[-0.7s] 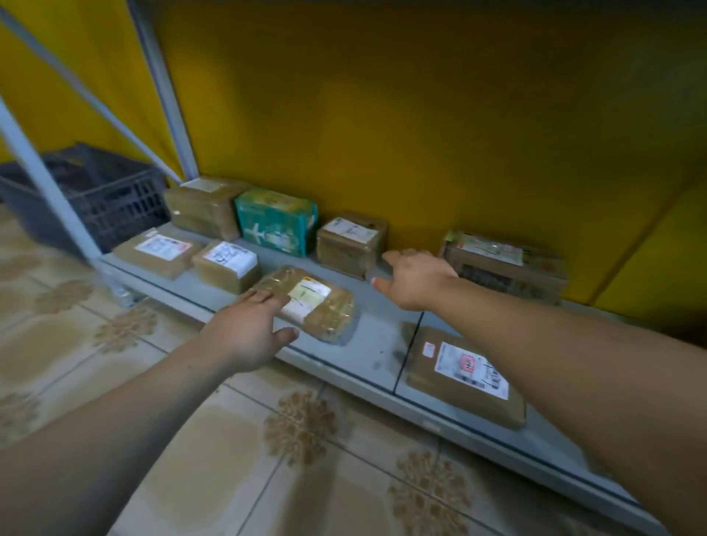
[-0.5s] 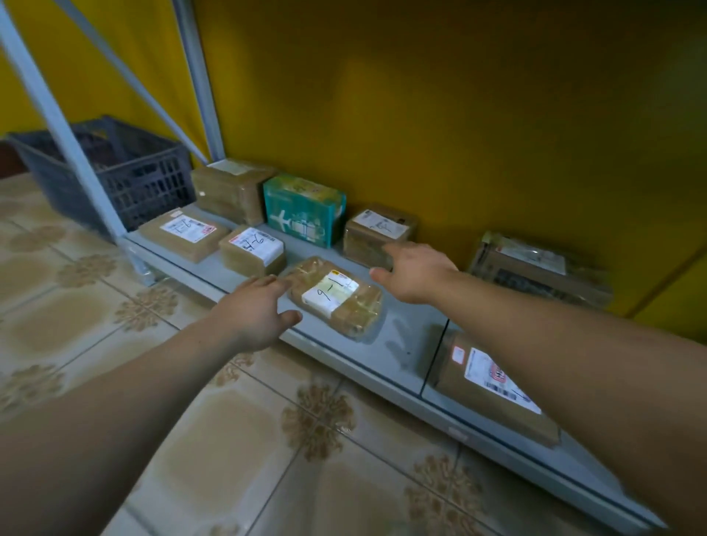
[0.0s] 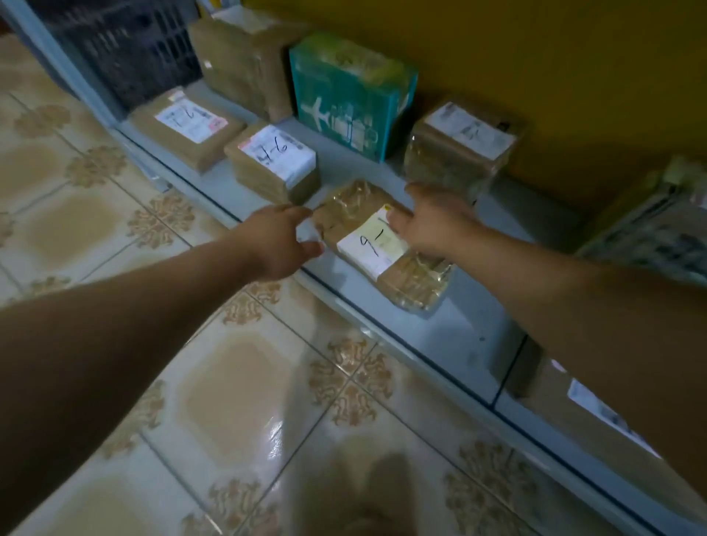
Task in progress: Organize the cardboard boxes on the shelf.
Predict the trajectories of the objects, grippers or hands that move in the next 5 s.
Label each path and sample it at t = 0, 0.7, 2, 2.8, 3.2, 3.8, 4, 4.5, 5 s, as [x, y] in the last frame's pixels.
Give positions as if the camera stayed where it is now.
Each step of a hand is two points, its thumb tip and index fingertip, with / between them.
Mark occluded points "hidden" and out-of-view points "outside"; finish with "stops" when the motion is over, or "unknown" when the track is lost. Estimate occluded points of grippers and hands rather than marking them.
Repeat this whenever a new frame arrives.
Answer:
tape-wrapped brown parcel marked 9-1: [381, 246] [387, 246] [400, 252] [402, 266] stops
taped cube-shaped cardboard box: [461, 149] [461, 149] [461, 149] [456, 149] [481, 162] [492, 152] stops
teal box with airplane print: [353, 96] [353, 96] [353, 96] [353, 96] [353, 96] [353, 96] [353, 96] [349, 92] [369, 99]
left hand: [322, 240]/[307, 202] [349, 210]/[346, 181] [357, 239]/[354, 203] [309, 182]/[312, 135] [300, 182]/[307, 138] [260, 145]/[261, 121] [216, 119]/[229, 120] [230, 149]/[228, 120] [226, 144]/[222, 113]
right hand: [388, 209]/[409, 189] [402, 200]/[438, 184] [430, 255]/[473, 242] [450, 167]/[476, 117] [484, 179]/[496, 141] [352, 131]/[383, 98] [324, 117]/[357, 83] [335, 89]/[362, 34] [357, 93]/[377, 55]

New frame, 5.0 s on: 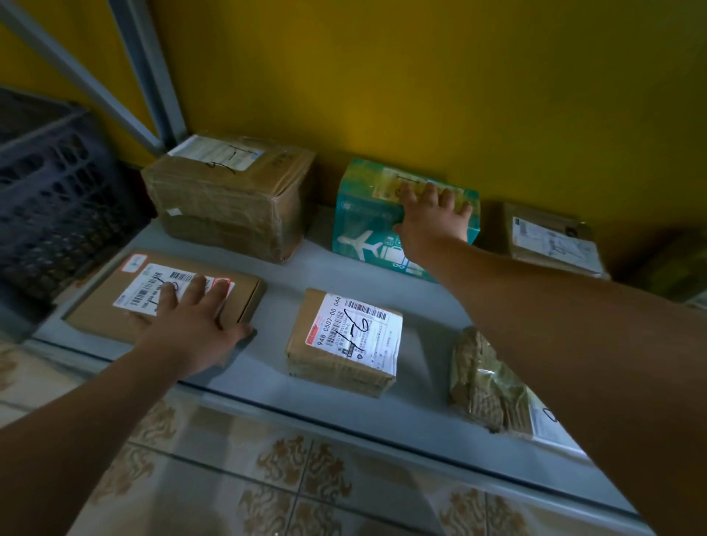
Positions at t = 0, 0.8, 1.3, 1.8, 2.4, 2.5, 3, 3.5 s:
small cardboard box with large white label: [346, 340] [346, 340] [366, 342] [367, 351] [373, 357] stops
teal box with airplane print: [403, 220] [418, 223] [411, 222] [414, 221] [414, 221] [414, 221] [405, 216] [407, 209]
left hand: [252, 317]/[226, 274] [257, 305]/[232, 273] [347, 325]/[319, 277] [345, 323]/[325, 277] [251, 322]/[214, 278] [251, 324]/[214, 279] [247, 318]/[215, 278] [204, 311]/[161, 270]
right hand: [399, 219]/[409, 178] [411, 222]/[425, 178] [405, 221]/[416, 179] [363, 305]/[380, 289] [380, 258]/[396, 212] [395, 235]/[413, 184] [391, 228]/[403, 185] [252, 210]/[251, 166]

